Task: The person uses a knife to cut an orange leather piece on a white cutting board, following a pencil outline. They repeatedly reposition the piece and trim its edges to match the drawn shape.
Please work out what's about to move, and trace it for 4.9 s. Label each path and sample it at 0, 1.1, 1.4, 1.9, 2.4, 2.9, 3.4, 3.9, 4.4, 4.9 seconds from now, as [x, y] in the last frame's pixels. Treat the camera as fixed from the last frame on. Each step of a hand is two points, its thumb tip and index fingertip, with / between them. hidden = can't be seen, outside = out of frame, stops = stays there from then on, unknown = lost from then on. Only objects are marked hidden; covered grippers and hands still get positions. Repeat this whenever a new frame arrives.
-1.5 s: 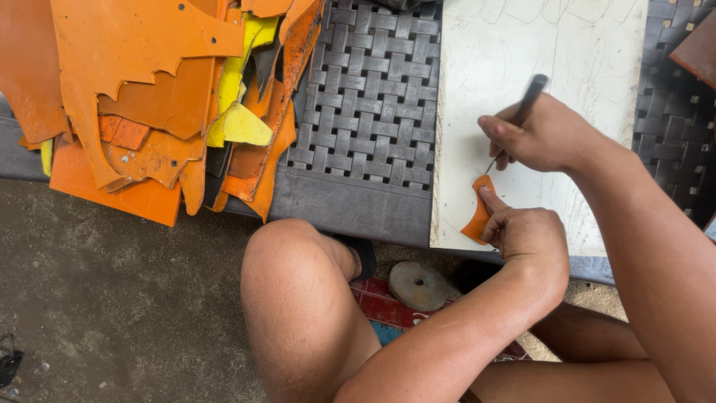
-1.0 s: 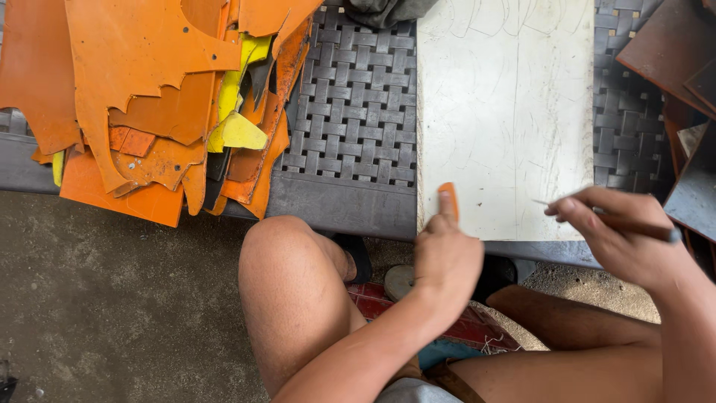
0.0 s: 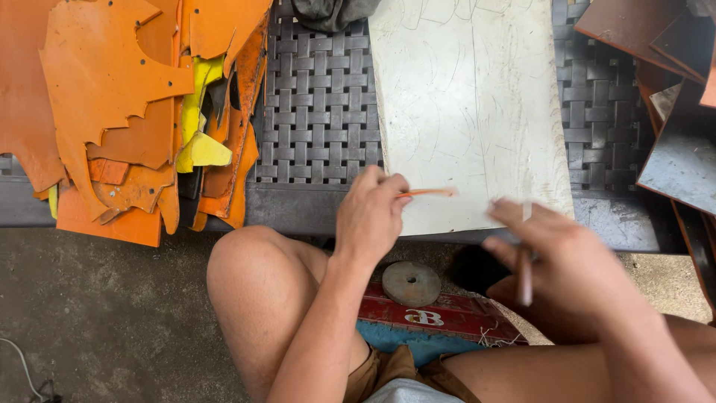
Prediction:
small curved orange template piece: [427, 193] [463, 191] [463, 191] [462, 190] [464, 189] [464, 190] [465, 191] [464, 191] [465, 184] [468, 185]
wooden-handled awl knife: [525, 257] [491, 206] [491, 205] [491, 204] [492, 203] [493, 204] [492, 205] [492, 205] [526, 169] [526, 122]
left hand: [407, 199]/[404, 191] [462, 209]/[457, 184] [460, 208]/[455, 186] [461, 209]/[456, 187] [461, 208]/[457, 186] [448, 205]/[459, 186] [447, 205]/[460, 187] [451, 206]/[460, 186] [448, 211]/[453, 188] [446, 212]/[454, 187]
right hand: [492, 251]/[493, 214] [460, 231]/[463, 175] [458, 231]/[463, 176] unknown

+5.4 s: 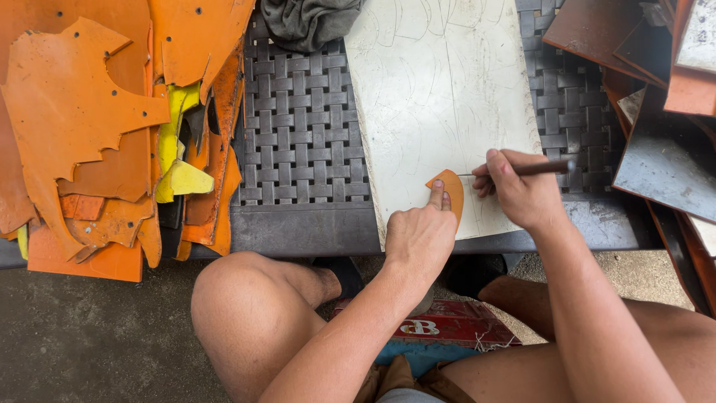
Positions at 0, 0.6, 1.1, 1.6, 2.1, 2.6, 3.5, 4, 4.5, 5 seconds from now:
small curved orange template piece: [452, 193] [448, 176] [442, 173] [436, 170] [444, 220] [446, 220] [447, 200] [444, 199] [406, 205] [406, 212]
wooden-handled awl knife: [524, 169] [505, 286] [463, 291] [618, 280] [445, 168] [440, 170] [455, 124] [536, 105] [535, 219] [546, 208]
left hand: [434, 222]/[440, 196] [443, 204]/[440, 212] [454, 208]/[458, 207] [453, 215]/[457, 214] [482, 227]/[470, 214] [486, 229]/[474, 218] [476, 228]/[463, 220] [466, 224]/[451, 219] [397, 225]/[376, 199] [392, 217]/[395, 190]
right hand: [491, 150]/[478, 174] [485, 254]/[472, 249] [441, 267]/[444, 249] [590, 221]/[555, 203] [410, 182]/[434, 203] [408, 187]/[434, 208] [423, 132]/[435, 157] [491, 111]/[503, 136] [509, 230]/[527, 195] [519, 198]/[536, 181]

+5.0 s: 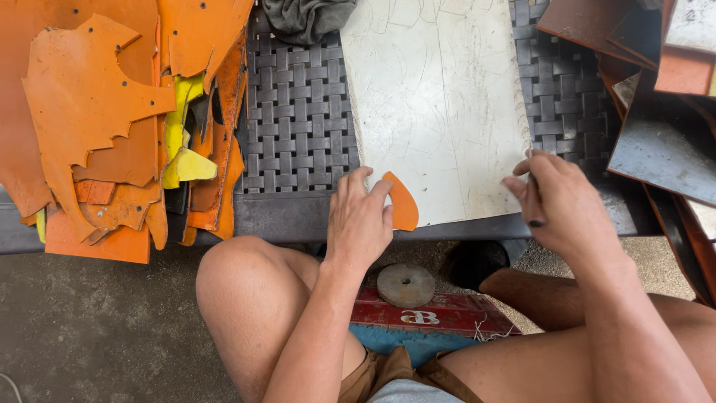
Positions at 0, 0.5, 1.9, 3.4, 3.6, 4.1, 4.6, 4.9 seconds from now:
small curved orange template piece: [401, 203] [451, 191] [460, 183] [463, 181] [464, 182] [459, 179] [463, 174] [459, 169]
wooden-handled awl knife: [533, 195] [484, 206] [485, 205] [521, 150] [517, 153] [516, 185] [548, 261] [494, 264]
left hand: [386, 207]/[389, 181] [453, 213]/[446, 183] [463, 207]/[458, 175] [445, 210]/[450, 173] [447, 208]/[451, 171] [446, 204]/[450, 174] [450, 193]/[445, 189] [456, 187]/[453, 198]
right hand: [507, 185]/[523, 169] [459, 222]/[462, 177] [463, 219]/[462, 175] [489, 135]/[473, 151] [483, 139]/[470, 154] [486, 166]/[481, 182] [515, 223]/[495, 223] [472, 238]/[459, 228]

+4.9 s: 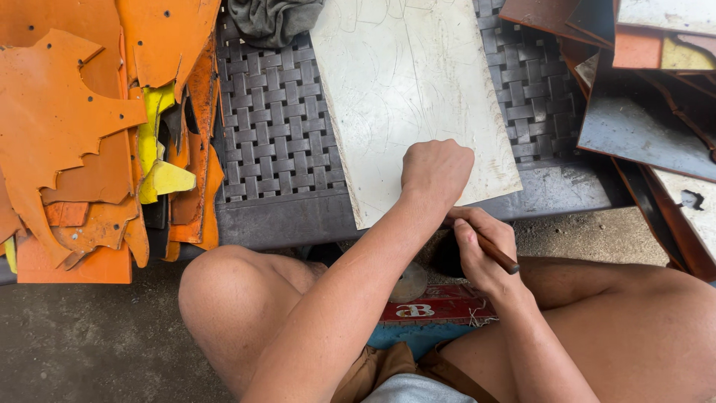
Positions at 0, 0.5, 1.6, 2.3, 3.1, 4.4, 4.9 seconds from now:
small curved orange template piece: [445, 154] [439, 145] [433, 193] [437, 184] [430, 172] [427, 182] [452, 170]
wooden-handled awl knife: [486, 244] [502, 246] [429, 147] [436, 102] [537, 138] [489, 193] [481, 188]
left hand: [443, 173]/[441, 183] [445, 178]/[444, 187] [470, 211]/[462, 206] [458, 213]/[449, 196] [416, 216]/[431, 168] [433, 199]/[422, 168] [456, 194]/[449, 164]
right hand: [462, 220]/[449, 212] [487, 209]/[484, 208] [401, 164]/[429, 184] [406, 120]/[424, 141] [492, 132]/[497, 131] [462, 202]/[465, 158] [461, 208]/[458, 156]

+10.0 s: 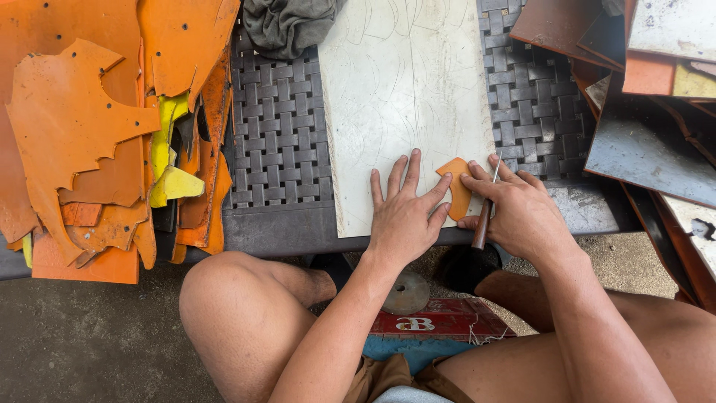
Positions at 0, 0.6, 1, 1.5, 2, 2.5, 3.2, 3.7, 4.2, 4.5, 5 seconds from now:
small curved orange template piece: [458, 187] [458, 187] [457, 186] [457, 184] [460, 180] [461, 178] [459, 177] hidden hidden hidden [449, 162]
wooden-handled awl knife: [487, 205] [487, 205] [486, 204] [485, 207] [551, 133] [518, 124] [506, 231] [487, 284] [469, 280] [466, 279] [612, 248]
right hand: [458, 228]/[465, 179] [458, 229]/[466, 179] [458, 228]/[464, 179] [459, 225]/[464, 176] [533, 108]/[494, 132] [483, 120]/[475, 145] [486, 195]/[484, 218] [472, 250]/[464, 236] [446, 249]/[452, 234] [447, 251]/[450, 233] [583, 200]/[555, 189]

